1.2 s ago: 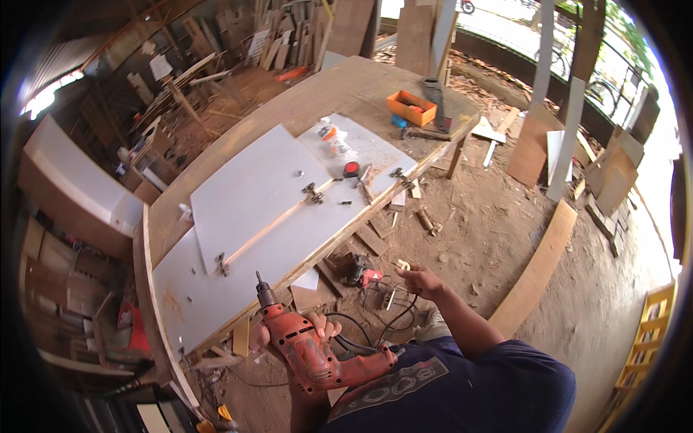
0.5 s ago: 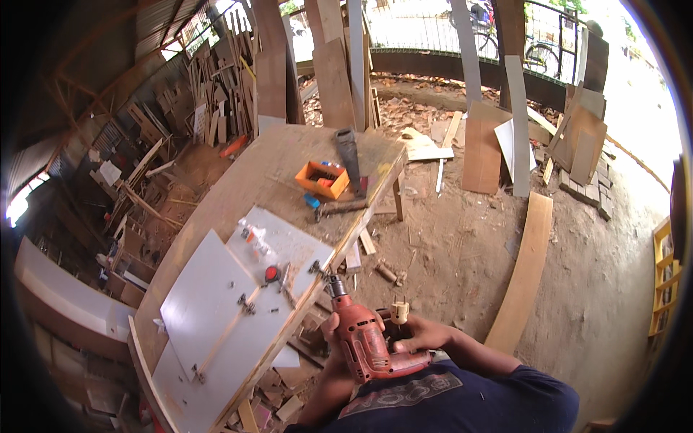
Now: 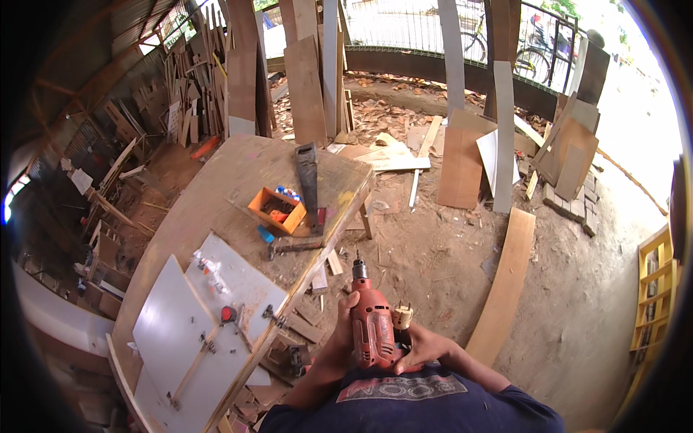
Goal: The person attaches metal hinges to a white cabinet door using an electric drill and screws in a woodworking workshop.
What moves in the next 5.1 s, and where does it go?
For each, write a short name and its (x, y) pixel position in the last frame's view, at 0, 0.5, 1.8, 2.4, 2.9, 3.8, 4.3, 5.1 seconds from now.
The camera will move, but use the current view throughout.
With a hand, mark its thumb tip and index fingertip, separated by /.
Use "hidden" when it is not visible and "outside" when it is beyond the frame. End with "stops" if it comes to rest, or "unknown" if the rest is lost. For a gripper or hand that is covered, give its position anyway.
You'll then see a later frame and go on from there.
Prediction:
red corded electric drill: (371, 326) (376, 194) (334, 78) (280, 77) (245, 80) (198, 105) (176, 129) (136, 187)
left hand: (352, 291)/(383, 304) (356, 174)/(380, 185) (305, 102)/(303, 101) (262, 130)/(262, 132) (237, 130)/(237, 133) (212, 156)/(208, 162) (212, 167)/(212, 173) (173, 229)/(175, 232)
right hand: (397, 373)/(378, 317) (392, 224)/(380, 200) (355, 77)/(340, 80) (297, 73)/(284, 77) (258, 75)/(249, 81) (209, 96)/(202, 105) (186, 117)/(180, 128) (144, 175)/(139, 185)

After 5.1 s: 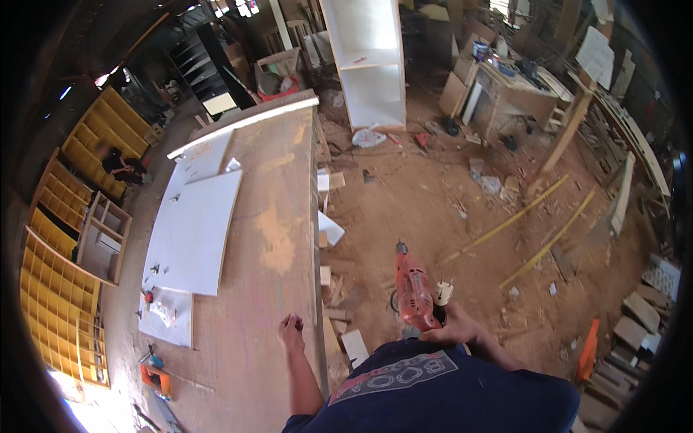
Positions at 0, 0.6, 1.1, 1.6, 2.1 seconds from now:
red corded electric drill: (414, 290) (373, 158) (362, 109) (351, 100) (339, 101)
left hand: (294, 313)/(293, 312) (289, 242)/(285, 243) (277, 185)/(278, 182) (329, 136)/(332, 140) (330, 98)/(334, 103)
right hand: (423, 336)/(420, 299) (386, 183)/(379, 166) (363, 120)/(366, 119) (359, 107)/(358, 106) (356, 90)/(348, 94)

